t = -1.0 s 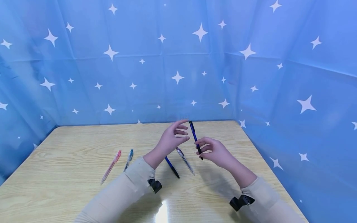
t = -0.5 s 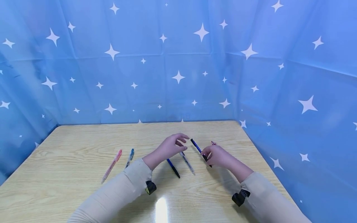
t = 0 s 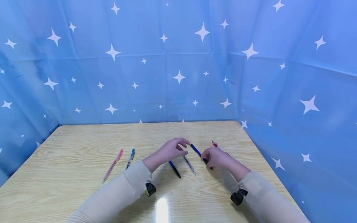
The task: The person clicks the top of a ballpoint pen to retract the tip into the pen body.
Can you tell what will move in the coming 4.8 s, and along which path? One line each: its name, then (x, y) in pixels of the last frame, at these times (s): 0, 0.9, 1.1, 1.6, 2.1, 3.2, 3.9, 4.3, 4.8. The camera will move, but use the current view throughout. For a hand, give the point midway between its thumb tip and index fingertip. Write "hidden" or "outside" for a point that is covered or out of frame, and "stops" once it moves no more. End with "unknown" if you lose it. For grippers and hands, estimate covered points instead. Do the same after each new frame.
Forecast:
red and white ballpoint pen: (221, 149) (221, 149) (224, 152) (225, 152) (219, 145) (183, 136) (182, 138) (182, 138) (189, 138)
left hand: (194, 148) (209, 153) (211, 156) (210, 155) (207, 148) (188, 118) (189, 121) (189, 123) (194, 123)
right hand: (209, 164) (228, 155) (229, 157) (229, 158) (223, 150) (189, 145) (183, 147) (184, 148) (190, 148)

